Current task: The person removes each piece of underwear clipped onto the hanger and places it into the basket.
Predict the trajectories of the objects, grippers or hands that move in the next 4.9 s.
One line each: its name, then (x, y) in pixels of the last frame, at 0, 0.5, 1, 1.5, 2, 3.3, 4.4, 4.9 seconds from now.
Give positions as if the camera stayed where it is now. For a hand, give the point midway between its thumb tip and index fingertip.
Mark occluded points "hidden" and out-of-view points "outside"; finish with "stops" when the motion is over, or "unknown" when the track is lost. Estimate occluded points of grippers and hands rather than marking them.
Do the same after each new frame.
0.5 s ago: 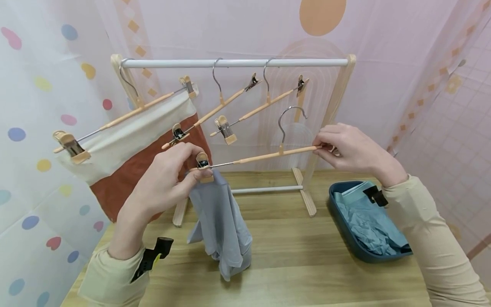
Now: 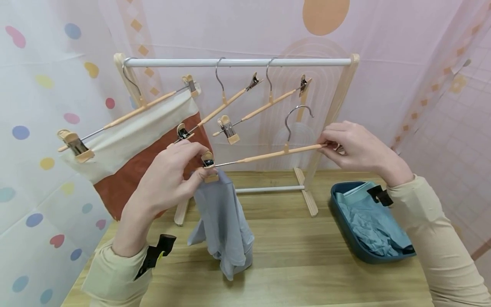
light grey boxer briefs: (224, 222) (225, 221) (226, 221) (226, 223) (233, 268) stops
wooden clip hanger: (284, 153) (286, 152) (289, 154) (289, 154) (290, 153) (284, 143) (276, 101) (286, 99)
wooden clip hanger: (269, 104) (269, 104) (269, 104) (269, 104) (269, 104) (269, 104) (269, 104) (281, 100)
left hand: (197, 164) (206, 166) (208, 167) (207, 165) (206, 165) (210, 165) (227, 132) (243, 125)
right hand: (307, 151) (309, 150) (310, 150) (311, 150) (310, 150) (309, 132) (302, 150) (303, 151)

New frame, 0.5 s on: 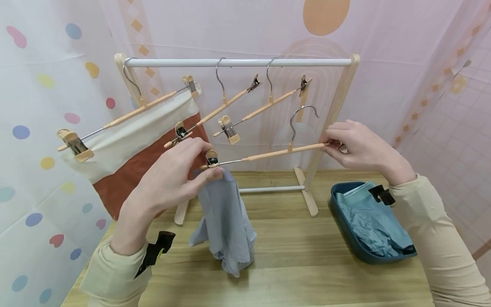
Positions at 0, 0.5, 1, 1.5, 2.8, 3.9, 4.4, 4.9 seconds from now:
light grey boxer briefs: (226, 222) (226, 222) (226, 224) (234, 270) stops
wooden clip hanger: (287, 152) (290, 154) (290, 154) (290, 153) (284, 143) (276, 100) (286, 98) (298, 99)
wooden clip hanger: (270, 104) (270, 104) (270, 104) (270, 104) (270, 104) (270, 104) (282, 100) (284, 106)
left hand: (206, 166) (208, 167) (207, 165) (206, 165) (210, 164) (228, 131) (243, 125) (254, 122)
right hand: (309, 150) (311, 150) (312, 150) (311, 150) (309, 132) (303, 151) stops

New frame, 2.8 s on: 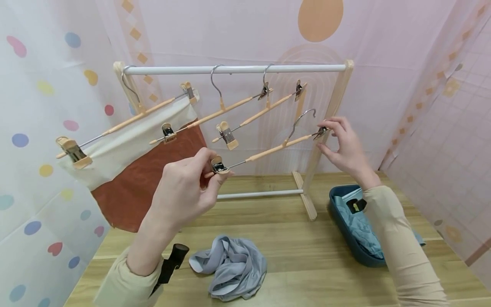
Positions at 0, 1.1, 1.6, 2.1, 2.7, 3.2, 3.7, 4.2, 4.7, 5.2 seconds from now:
wooden clip hanger: (282, 147) (273, 105) (283, 103) (294, 104) (298, 104) (292, 101) (307, 112) (312, 110) (305, 116) (303, 124)
wooden clip hanger: (266, 110) (266, 110) (278, 105) (281, 111) (289, 106) (287, 121) stops
left hand: (209, 169) (225, 136) (241, 129) (252, 126) (255, 121) (242, 120) (259, 123) (264, 120) (266, 122) (270, 148)
right hand: (306, 135) (300, 154) (300, 155) (301, 156) (301, 155) (302, 158) (303, 158) (304, 161) (307, 164) (308, 168)

